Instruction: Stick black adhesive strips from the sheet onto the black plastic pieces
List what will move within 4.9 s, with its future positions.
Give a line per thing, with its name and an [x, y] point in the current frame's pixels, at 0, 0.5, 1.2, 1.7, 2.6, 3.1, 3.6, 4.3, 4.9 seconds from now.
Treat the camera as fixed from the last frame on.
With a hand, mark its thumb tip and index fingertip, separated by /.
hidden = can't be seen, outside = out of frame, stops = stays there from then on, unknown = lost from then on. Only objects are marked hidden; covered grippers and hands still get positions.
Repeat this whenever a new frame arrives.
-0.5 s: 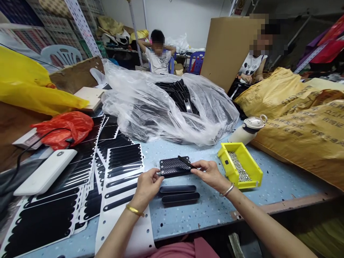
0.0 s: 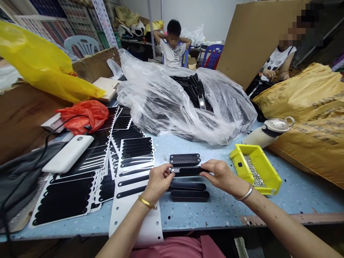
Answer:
black adhesive strip: [191, 171] [185, 170] stops
right hand: [201, 172]/[200, 172] [195, 171]/[196, 172] stops

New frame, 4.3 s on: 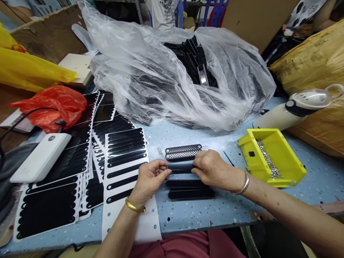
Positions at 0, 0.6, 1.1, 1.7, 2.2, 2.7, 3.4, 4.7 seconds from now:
black plastic piece: [182, 167] [182, 167] [182, 167] [183, 168] [183, 168] [183, 169] [187, 168] [179, 176]
black adhesive strip: [182, 166] [182, 167] [182, 167] [183, 168] [183, 168] [183, 169] [187, 168] [179, 175]
left hand: [173, 170]/[171, 166] [174, 170]/[171, 166] [172, 166]/[171, 165] [172, 164]/[171, 166] [172, 164]/[170, 166] [171, 165]/[170, 166] [172, 164]/[171, 166] [130, 167]/[134, 162]
right hand: [195, 169]/[199, 171] [195, 168]/[198, 171] [196, 168]/[199, 172] [194, 169]/[198, 172] [194, 170]/[194, 170] [195, 172]/[191, 166] [211, 168]/[208, 160] [213, 158]/[208, 155]

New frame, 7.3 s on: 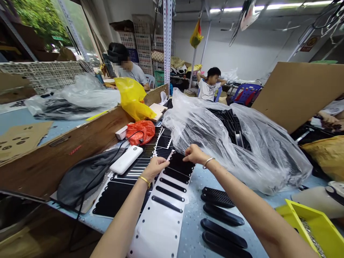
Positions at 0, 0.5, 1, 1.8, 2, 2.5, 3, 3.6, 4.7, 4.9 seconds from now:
black plastic piece: [223, 214] [223, 214] [223, 214] [223, 214] [223, 214] [223, 214] [223, 214] [223, 214] [225, 212] [225, 225]
black adhesive strip: [223, 214] [223, 214] [223, 214] [223, 214] [223, 214] [223, 214] [223, 214] [223, 214] [225, 211] [225, 225]
white backing sheet with black strips: [167, 199] [174, 198] [176, 206] [169, 187] [168, 183] [168, 191] stops
black adhesive strip: hidden [177, 170] [181, 177] [204, 159] [218, 159] [222, 182] [238, 199] [238, 208] [231, 203] [237, 220]
left hand: [172, 163]/[169, 166] [169, 164]/[167, 166] [178, 168]/[176, 171] [163, 151]/[161, 153] [158, 149]/[158, 152] [173, 163]/[171, 167] [217, 191]/[215, 191] [224, 196]/[224, 197] [213, 206]/[214, 206] [212, 209]/[210, 214]
right hand: [184, 161]/[185, 160] [183, 157]/[182, 158] [175, 169]/[177, 174] [207, 162]/[211, 167] [231, 169]/[230, 173] [243, 193]/[237, 193] [261, 208]/[250, 206] [251, 215]/[245, 217] [247, 221]/[245, 217] [248, 234]/[247, 230]

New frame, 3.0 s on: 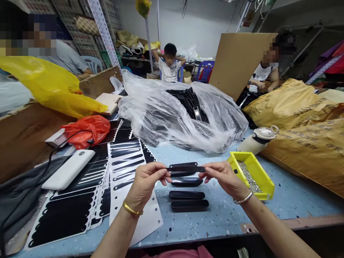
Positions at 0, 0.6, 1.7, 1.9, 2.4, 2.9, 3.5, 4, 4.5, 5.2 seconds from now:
black plastic piece: [187, 182] [187, 182] [187, 182] [187, 193] stops
black plastic piece: [183, 173] [183, 173] [183, 173] [183, 173] [186, 176] [187, 180] [187, 181] [188, 181] [187, 182] [186, 183]
black adhesive strip: [187, 181] [187, 181] [187, 181] [187, 192] stops
black adhesive strip: [185, 169] [185, 177] [188, 174] [193, 187] [193, 173] [189, 180] [188, 181] stops
left hand: [167, 168]/[167, 170] [176, 170]/[176, 171] [175, 182]/[177, 180] [174, 184]/[173, 189] [174, 178]/[174, 177] [175, 180]/[176, 176] [175, 180]/[176, 177] [174, 180]/[176, 177] [175, 181]/[176, 177] [176, 174]/[175, 176]
right hand: [204, 169]/[199, 170] [197, 177]/[196, 180] [201, 182]/[201, 179] [202, 192]/[202, 189] [201, 176]/[200, 175] [199, 179]/[198, 179] stops

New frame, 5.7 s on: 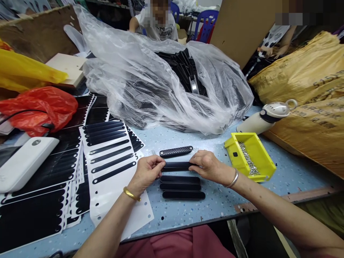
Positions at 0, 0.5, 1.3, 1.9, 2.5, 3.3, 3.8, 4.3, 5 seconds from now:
left hand: [167, 162]/[166, 164] [168, 162]/[166, 165] [168, 163]/[166, 165] [167, 163]/[165, 165] [126, 157]/[128, 150] [81, 153]/[85, 144] [79, 150]/[77, 139] [84, 149]/[80, 139] [93, 152]/[86, 138]
right hand: [190, 168]/[191, 168] [190, 168]/[188, 166] [189, 167]/[188, 162] [186, 160]/[194, 166] [203, 148]/[200, 153] [105, 142]/[110, 133] [111, 127]/[110, 127] [111, 145]/[115, 137] [113, 141]/[120, 134]

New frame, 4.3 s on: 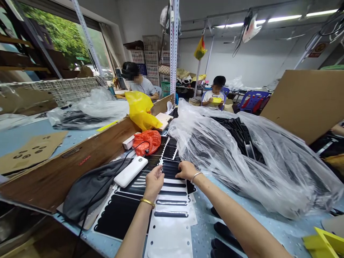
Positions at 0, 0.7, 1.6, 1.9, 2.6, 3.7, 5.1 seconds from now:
white backing sheet with black strips: [171, 208] [174, 209] [190, 243] [188, 247] [183, 243] [178, 211] [186, 206]
black adhesive strip: hidden hidden hidden hidden [183, 198] [226, 189] [249, 232]
left hand: [163, 172]/[164, 165] [167, 177]/[167, 165] [174, 225]/[181, 205] [173, 209]/[171, 189] [179, 187]/[178, 190] [187, 175]/[186, 184] [233, 217]/[230, 226]
right hand: [176, 176]/[179, 170] [177, 174]/[182, 169] [179, 192]/[184, 183] [180, 191]/[184, 188] [173, 195]/[180, 195] [249, 203]/[243, 199] [260, 245]/[255, 230]

